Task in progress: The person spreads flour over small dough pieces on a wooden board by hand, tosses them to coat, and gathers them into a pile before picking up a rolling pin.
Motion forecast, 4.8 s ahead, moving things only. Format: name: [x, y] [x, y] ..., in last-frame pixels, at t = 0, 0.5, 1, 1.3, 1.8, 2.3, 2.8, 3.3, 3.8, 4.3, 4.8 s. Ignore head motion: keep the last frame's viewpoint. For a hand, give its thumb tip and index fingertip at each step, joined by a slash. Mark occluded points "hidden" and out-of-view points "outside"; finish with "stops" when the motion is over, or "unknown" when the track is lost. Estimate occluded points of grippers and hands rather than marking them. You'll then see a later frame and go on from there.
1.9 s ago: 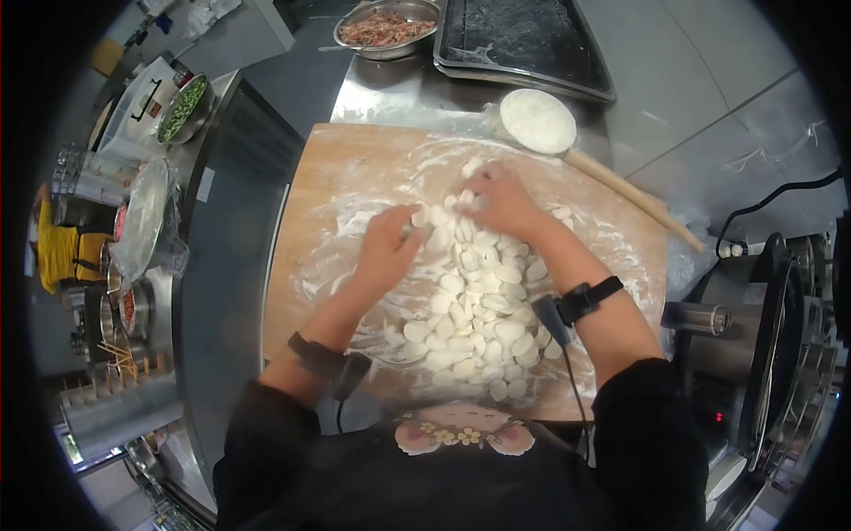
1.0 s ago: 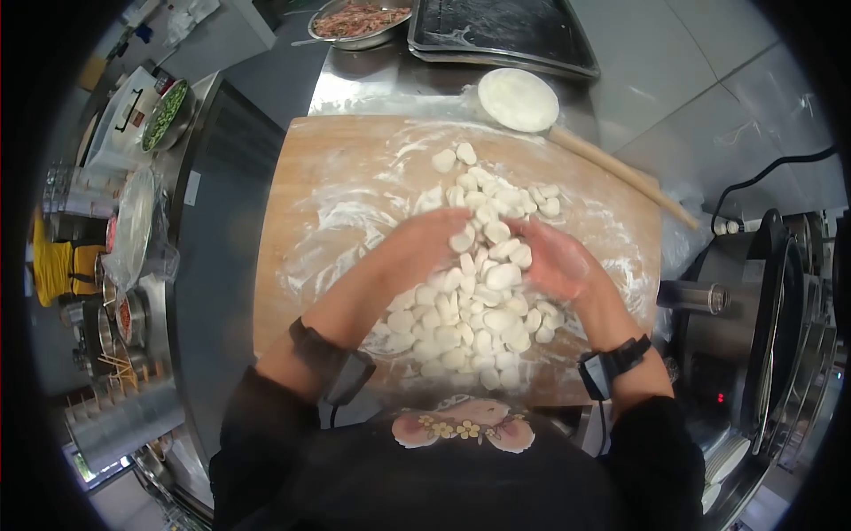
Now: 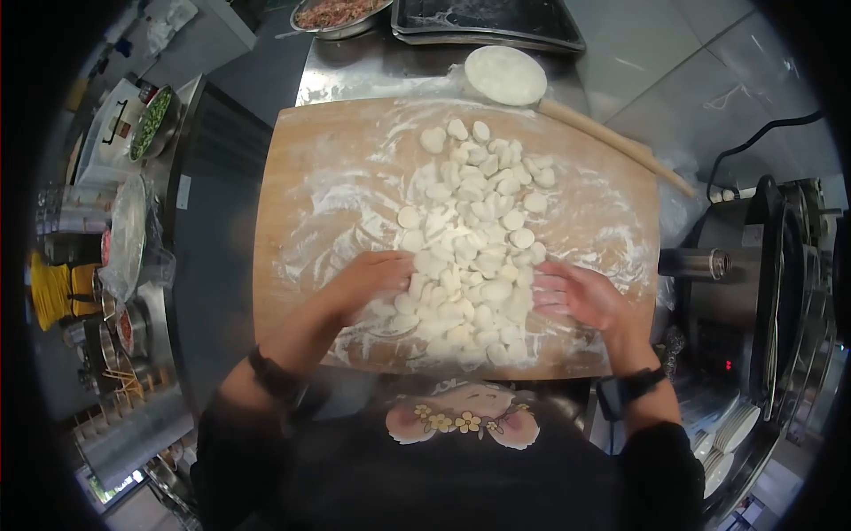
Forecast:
pile of small white dough pieces: [473, 250] [483, 243] [479, 224] [476, 214] [484, 209] [482, 206] [482, 203] [479, 195] stops
left hand: [405, 267]/[415, 258] [455, 197]/[471, 182] [429, 370]/[462, 335] [417, 225]/[413, 179] [443, 269]/[447, 254] [467, 180]/[480, 174] [369, 238]/[383, 226] [311, 235]/[321, 222] [337, 182]/[334, 149] [405, 293]/[391, 237] [293, 257]/[278, 222]
right hand: [565, 261]/[537, 264] [539, 200]/[511, 186] [483, 367]/[461, 340] [538, 262]/[537, 227] [534, 247]/[508, 236] [548, 175]/[519, 162] [481, 372]/[455, 351] [580, 231]/[576, 197] [624, 251]/[636, 215] [549, 314]/[572, 269] [605, 323]/[636, 298]

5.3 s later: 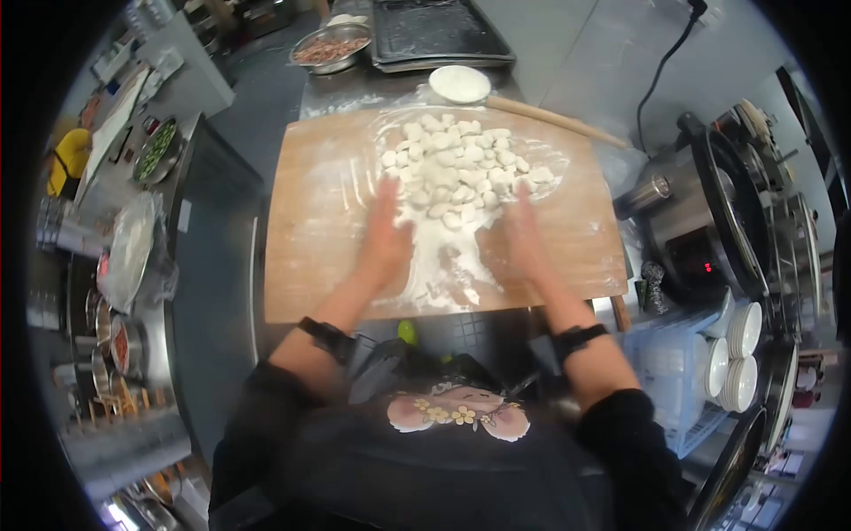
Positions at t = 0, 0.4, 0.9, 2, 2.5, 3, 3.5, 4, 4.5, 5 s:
left hand: [413, 226]/[392, 181] [424, 303]/[395, 248] [341, 272]/[316, 241] [221, 350]/[213, 339] [228, 375]/[229, 368] [238, 377]/[241, 371] [253, 392]/[258, 384] [260, 380]/[269, 373] [269, 341]/[282, 338] [384, 314]/[398, 333]
right hand: [497, 225]/[517, 191] [465, 307]/[473, 248] [423, 323]/[412, 264] [328, 233]/[336, 193] [280, 232]/[290, 191] [262, 221]/[265, 187] [298, 183]/[323, 146] [307, 279]/[302, 241] [420, 295]/[404, 259] [484, 320]/[454, 312]

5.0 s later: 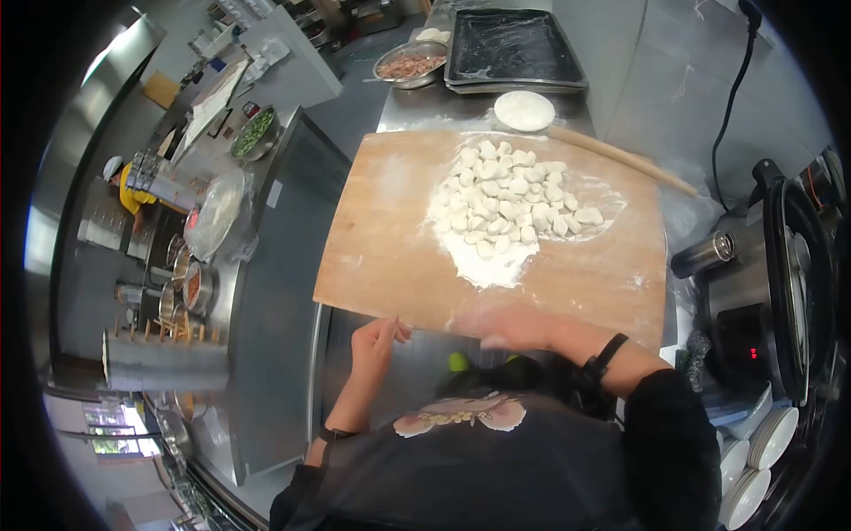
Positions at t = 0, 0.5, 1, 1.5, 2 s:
left hand: [394, 320]/[403, 338] [415, 206]/[445, 193] [410, 223]/[453, 217] [346, 274]/[353, 275] [358, 301]/[368, 289]
right hand: [485, 350]/[460, 334] [429, 242]/[415, 209] [459, 230]/[457, 196] [627, 207]/[628, 183] [628, 168]/[624, 150]

